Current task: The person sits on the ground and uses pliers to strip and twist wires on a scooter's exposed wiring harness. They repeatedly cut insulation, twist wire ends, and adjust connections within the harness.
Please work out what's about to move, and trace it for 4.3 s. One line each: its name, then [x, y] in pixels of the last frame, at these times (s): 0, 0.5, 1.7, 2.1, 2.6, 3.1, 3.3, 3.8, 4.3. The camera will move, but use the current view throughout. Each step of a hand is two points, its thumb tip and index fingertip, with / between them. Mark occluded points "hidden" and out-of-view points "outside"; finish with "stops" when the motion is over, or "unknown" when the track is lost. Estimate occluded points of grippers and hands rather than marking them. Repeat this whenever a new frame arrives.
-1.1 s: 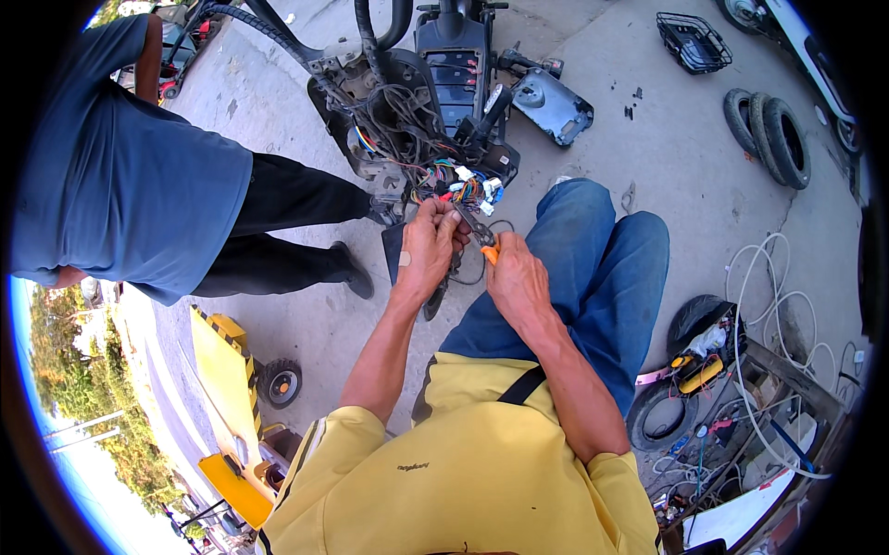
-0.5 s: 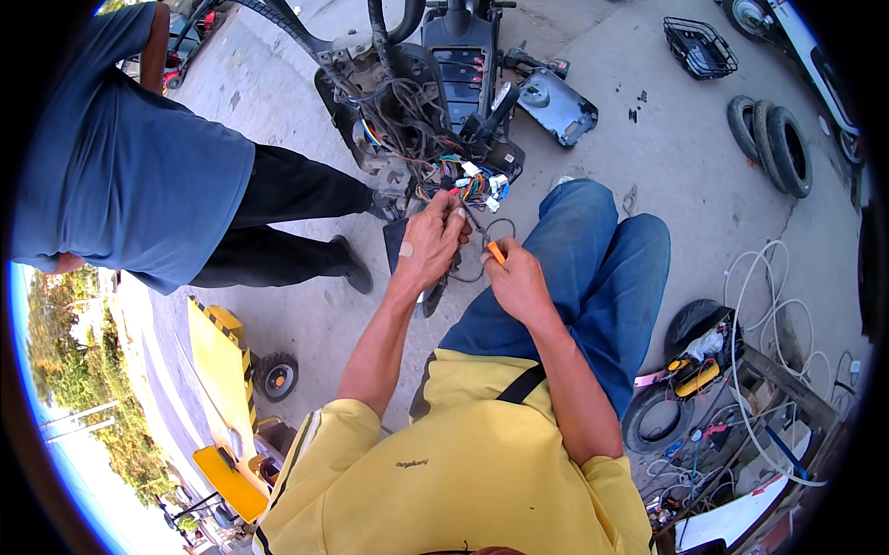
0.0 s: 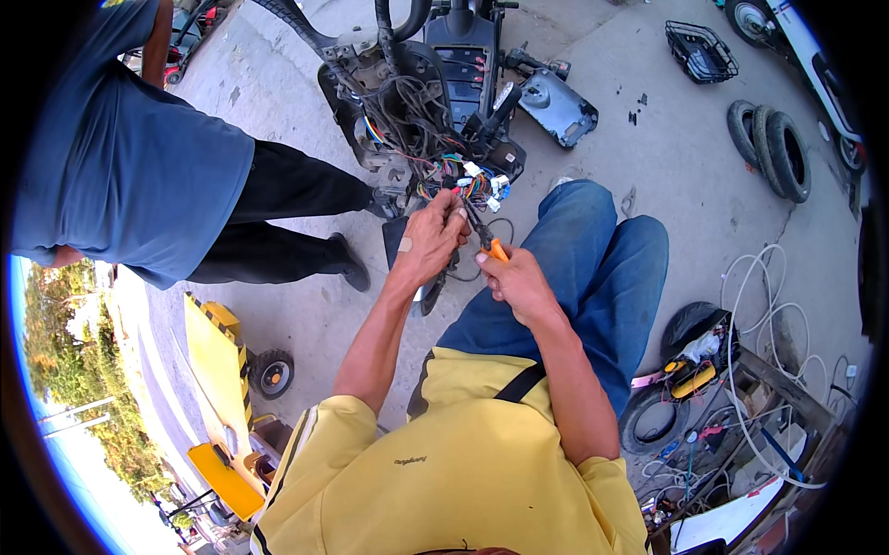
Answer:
orange-handled pliers: [488, 237] [529, 266] [554, 281] stops
thin black looped cable: [499, 225] [499, 225] [463, 239] [464, 237] [460, 243] [464, 242] [468, 241] [483, 237] [478, 245]
left hand: [461, 209]/[458, 218] [456, 217]/[460, 217] [463, 221]/[459, 213] [463, 223]/[463, 208] [455, 233]/[453, 233] [459, 223]/[459, 243] [473, 219]/[466, 213] [474, 230]/[464, 218] [474, 245]/[467, 228]
right hand: [478, 255]/[479, 263] [527, 289]/[546, 253] [482, 221]/[479, 217] [479, 222]/[476, 218] [475, 237]/[473, 230] [476, 250]/[473, 239] [472, 250]/[470, 239] [499, 231]/[497, 230] [480, 229]/[479, 228]

